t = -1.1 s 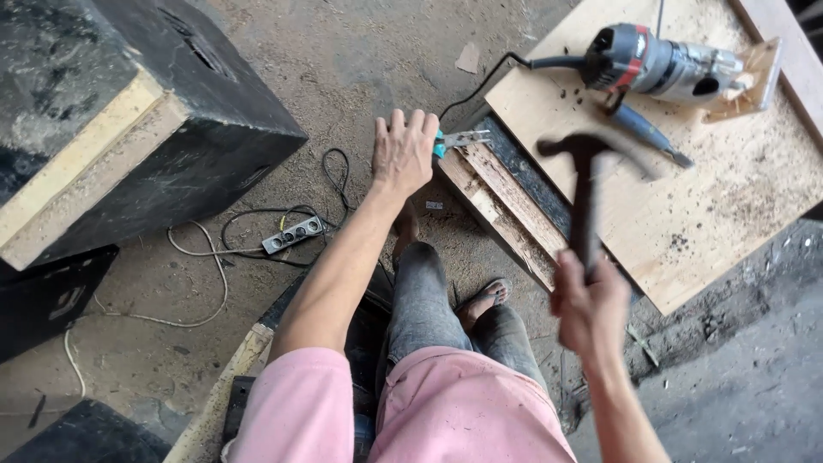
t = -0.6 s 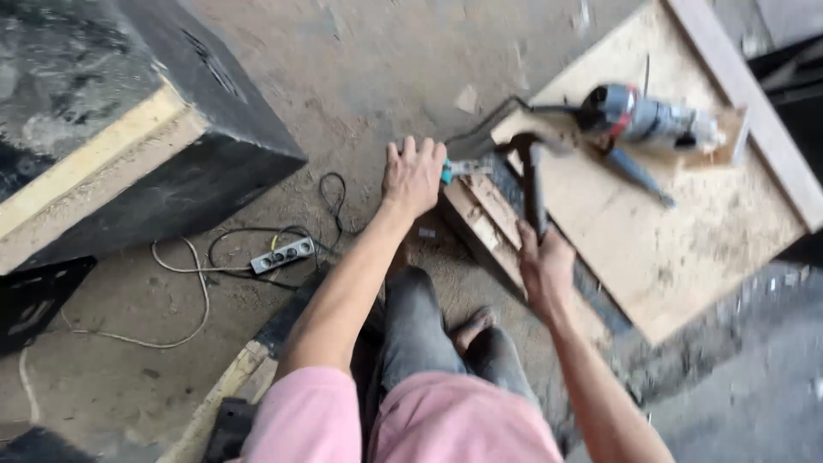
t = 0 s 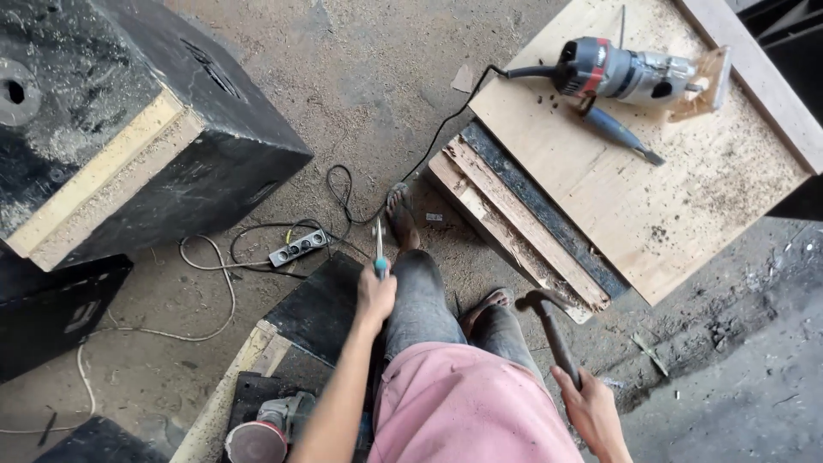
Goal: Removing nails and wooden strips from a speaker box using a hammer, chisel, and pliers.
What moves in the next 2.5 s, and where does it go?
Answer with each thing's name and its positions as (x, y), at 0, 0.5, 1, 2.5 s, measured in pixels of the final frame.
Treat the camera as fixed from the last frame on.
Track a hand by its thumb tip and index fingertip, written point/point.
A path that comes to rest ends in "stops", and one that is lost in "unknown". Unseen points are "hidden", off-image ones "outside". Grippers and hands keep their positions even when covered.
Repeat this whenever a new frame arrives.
claw hammer with dark handle: (554, 336) (501, 264) hidden hidden
teal-handled pliers: (381, 257) (256, 208) (58, 124) (69, 112)
left hand: (387, 279)/(391, 265) (282, 223)/(276, 211) (83, 117)/(45, 154) (395, 10)/(401, 22)
right hand: (554, 369)/(573, 398) (508, 304)/(532, 321) unknown

